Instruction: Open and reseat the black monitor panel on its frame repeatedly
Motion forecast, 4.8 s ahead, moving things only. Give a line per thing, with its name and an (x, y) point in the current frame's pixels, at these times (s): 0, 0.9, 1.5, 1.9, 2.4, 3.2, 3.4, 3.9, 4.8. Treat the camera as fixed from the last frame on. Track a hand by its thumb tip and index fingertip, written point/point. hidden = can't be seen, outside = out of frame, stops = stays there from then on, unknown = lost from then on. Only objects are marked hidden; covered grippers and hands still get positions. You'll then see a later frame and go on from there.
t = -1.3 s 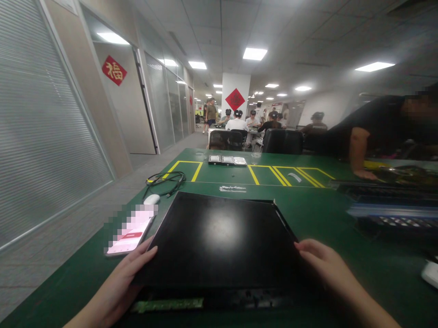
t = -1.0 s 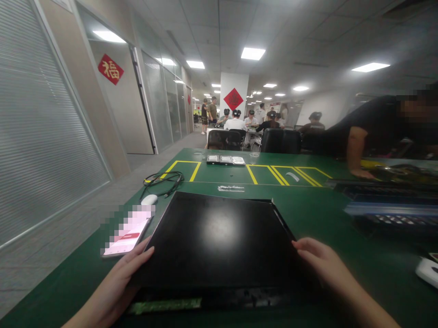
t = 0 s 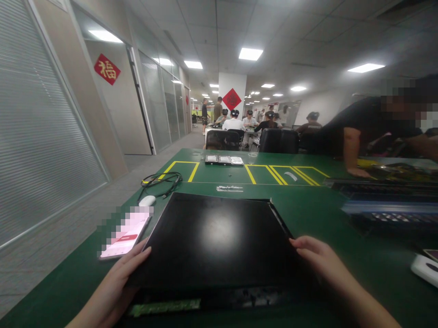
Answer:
right hand: (296, 248)/(294, 249) (294, 245)/(297, 251) (294, 247)/(296, 252) (294, 248)/(295, 253) (295, 248)/(291, 247) (302, 255)/(288, 243) stops

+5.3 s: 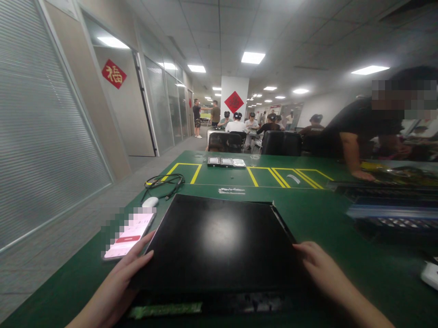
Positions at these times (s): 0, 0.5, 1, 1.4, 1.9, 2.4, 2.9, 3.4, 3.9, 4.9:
left hand: (156, 244)/(158, 230) (151, 250)/(156, 232) (153, 254)/(157, 237) (156, 253)/(159, 239) (159, 253)/(160, 240) (162, 254)/(162, 242) (164, 255)/(166, 239) (155, 283)/(164, 254) (143, 289)/(161, 258) (147, 288)/(161, 262)

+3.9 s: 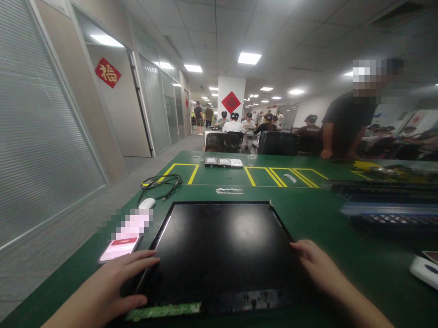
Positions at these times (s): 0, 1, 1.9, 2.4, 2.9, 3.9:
left hand: (140, 292)/(158, 260) (144, 290)/(159, 264) (141, 256)/(152, 244) (142, 246)/(148, 240) (152, 249)/(152, 239) unknown

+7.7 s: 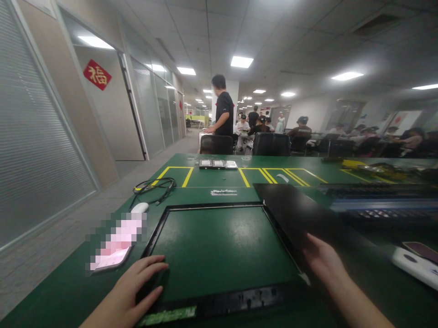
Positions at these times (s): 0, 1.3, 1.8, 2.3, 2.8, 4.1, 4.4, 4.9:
black monitor panel: hidden (229, 253) (202, 248) (189, 239) (204, 238) (213, 244) stops
left hand: (157, 284)/(170, 268) (133, 266)/(139, 248) (107, 253)/(118, 240) (105, 253)/(114, 238) (125, 252)/(129, 237) (144, 257)/(149, 239) stops

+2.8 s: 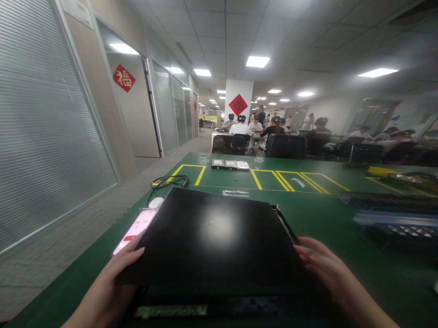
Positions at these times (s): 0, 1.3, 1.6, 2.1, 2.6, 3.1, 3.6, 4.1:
black monitor panel: (216, 238) (225, 245) stops
left hand: (145, 242)/(148, 229) (161, 250)/(164, 232) (161, 251)/(165, 233) (163, 251)/(164, 234) (163, 251)/(165, 230) (164, 249)/(164, 231) (167, 250)/(165, 231) (167, 252)/(166, 232)
right hand: (307, 253)/(299, 240) (305, 252)/(307, 258) (304, 254)/(304, 258) (303, 255)/(303, 258) (303, 256)/(303, 257) (303, 256)/(301, 259) (303, 258)/(300, 261) (303, 258)/(302, 262)

